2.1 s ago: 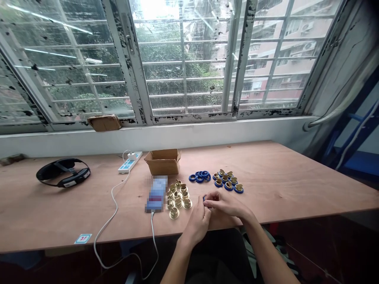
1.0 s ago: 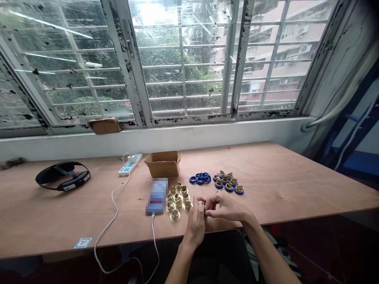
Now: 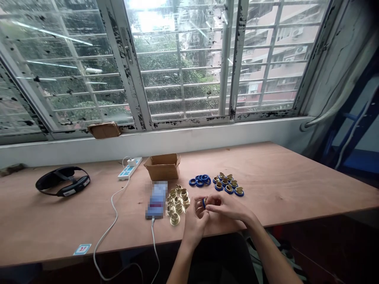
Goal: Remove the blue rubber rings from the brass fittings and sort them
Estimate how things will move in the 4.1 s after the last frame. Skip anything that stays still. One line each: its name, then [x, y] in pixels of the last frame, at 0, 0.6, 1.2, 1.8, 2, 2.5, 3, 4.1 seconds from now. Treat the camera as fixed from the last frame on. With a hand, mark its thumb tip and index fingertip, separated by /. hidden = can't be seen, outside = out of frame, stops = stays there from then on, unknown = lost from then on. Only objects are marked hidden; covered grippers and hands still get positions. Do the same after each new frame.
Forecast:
brass fitting: [204, 204] [205, 204] [211, 207] [207, 202] [211, 194] [203, 194] [186, 220] [185, 216]
blue rubber ring: [204, 204] [207, 204] [210, 210] [207, 210] [204, 216] hidden hidden [198, 168]
left hand: [210, 209]/[206, 199] [204, 205]/[207, 199] [212, 211]/[215, 203] [207, 205]/[208, 200] [206, 205]/[208, 204] [212, 231]/[218, 244] [186, 197]/[184, 204] [200, 162]/[200, 164]
right hand: [208, 209]/[208, 211] [211, 211]/[212, 211] [218, 217]/[219, 217] [208, 208]/[215, 209] [211, 194]/[216, 198] [203, 198]/[201, 193] [185, 224]/[184, 221] [217, 201]/[220, 194]

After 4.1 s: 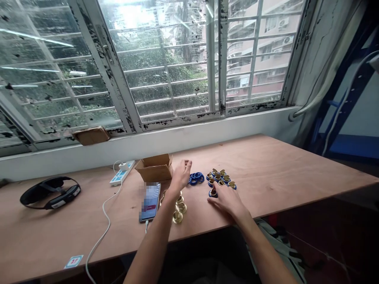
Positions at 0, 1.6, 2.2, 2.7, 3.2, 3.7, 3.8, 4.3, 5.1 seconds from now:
brass fitting: [213, 192] [196, 203] [195, 198] stops
blue rubber ring: [213, 195] [196, 205] [194, 198] stops
left hand: [190, 161]/[191, 163] [197, 196]/[200, 199] [197, 198]/[202, 194] [199, 198]/[201, 196] [197, 203]/[201, 202] [196, 197]/[201, 203] [196, 197]/[202, 203] [194, 197]/[201, 204] [196, 198]/[199, 193]
right hand: [210, 198]/[213, 191] [198, 199]/[196, 202] [200, 204]/[198, 203] [200, 202]/[198, 203] [201, 205]/[200, 207] [200, 203]/[202, 206] [200, 203]/[202, 207] [200, 205]/[198, 205] [201, 204]/[199, 205]

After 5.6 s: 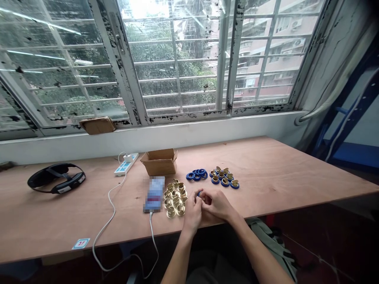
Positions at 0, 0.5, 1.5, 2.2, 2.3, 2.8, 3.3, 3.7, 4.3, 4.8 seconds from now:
left hand: [201, 196]/[203, 189] [203, 192]/[203, 188] [197, 191]/[204, 200] [200, 192]/[201, 188] [200, 192]/[202, 188] [202, 194]/[200, 188] [207, 198]/[204, 194] [206, 196]/[204, 190] [208, 198]/[204, 192] [203, 195]/[200, 189]
right hand: [202, 202]/[203, 203] [203, 196]/[201, 198] [198, 198]/[200, 204] [199, 194]/[199, 199] [200, 195]/[200, 199] [200, 199]/[202, 200] [200, 194]/[204, 200] [200, 194]/[206, 199] [204, 188]/[207, 197] [206, 186]/[207, 190]

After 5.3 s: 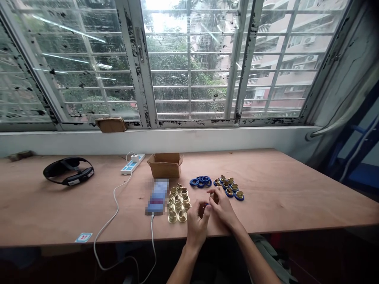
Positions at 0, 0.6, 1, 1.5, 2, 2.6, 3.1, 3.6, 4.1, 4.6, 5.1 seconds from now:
brass fitting: [211, 196] [198, 192] [192, 193] hidden hidden hidden [189, 193] stops
blue rubber ring: [205, 207] [207, 206] [209, 209] [203, 192] [194, 178] hidden hidden hidden hidden hidden hidden
brass fitting: [240, 194] [240, 194] [240, 194] [240, 194] [240, 194] [238, 195] [208, 197] [199, 200] [205, 204] [207, 205] [208, 203]
blue rubber ring: [240, 197] [240, 197] [240, 197] [240, 197] [240, 197] [238, 198] [208, 196] [198, 199] [202, 204] [204, 206] [208, 204]
left hand: [210, 205]/[212, 206] [211, 211]/[205, 207] [212, 212]/[208, 216] [205, 190]/[204, 192] [197, 175]/[197, 175] [213, 187]/[214, 188] [208, 200]/[209, 200] [200, 197]/[202, 195] [207, 208]/[211, 203] [208, 210]/[213, 208] [206, 205]/[212, 201]
right hand: [210, 197]/[207, 194] [198, 192]/[201, 192] [195, 192]/[192, 188] [203, 192]/[199, 190] [218, 189]/[214, 190] [236, 197]/[236, 195] [208, 195]/[206, 199] [202, 199]/[198, 203] [208, 209]/[206, 209] [212, 212]/[210, 212] [211, 209]/[211, 209]

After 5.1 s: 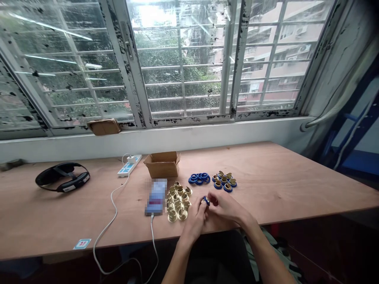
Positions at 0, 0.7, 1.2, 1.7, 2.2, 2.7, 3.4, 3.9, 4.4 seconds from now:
brass fitting: [207, 200] [199, 202] [198, 201] [200, 197] [200, 197] [202, 197] [208, 191] [193, 197] hidden
blue rubber ring: [207, 201] [201, 200] [200, 200] [200, 195] [199, 197] [200, 199] [218, 216] [218, 222] [209, 194]
left hand: [205, 202]/[211, 198] [204, 203]/[204, 195] [204, 203]/[204, 195] [202, 198]/[204, 192] [202, 199]/[200, 192] [206, 201]/[201, 194] [220, 219]/[222, 215] [219, 224]/[221, 224] [210, 200]/[209, 189]
right hand: [211, 206]/[210, 205] [204, 208]/[203, 211] [200, 200]/[200, 205] [201, 204]/[202, 205] [201, 201]/[202, 203] [203, 198]/[207, 202] [204, 195]/[204, 189] [197, 201]/[192, 192] [199, 199]/[195, 197]

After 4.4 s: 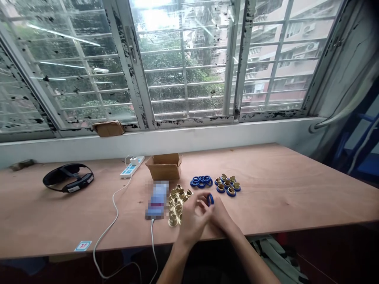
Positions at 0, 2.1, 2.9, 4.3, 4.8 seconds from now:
brass fitting: [231, 189] [203, 198] [209, 203] [207, 201] [204, 201]
blue rubber ring: [231, 192] [203, 197] [206, 203] [206, 202] [204, 200]
left hand: [212, 206]/[211, 194] [202, 200]/[203, 194] [212, 209]/[211, 200] [209, 204]/[211, 197] [207, 202]/[208, 196]
right hand: [201, 203]/[196, 201] [205, 206]/[206, 210] [210, 208]/[209, 212] [211, 206]/[208, 209] [208, 208]/[208, 209]

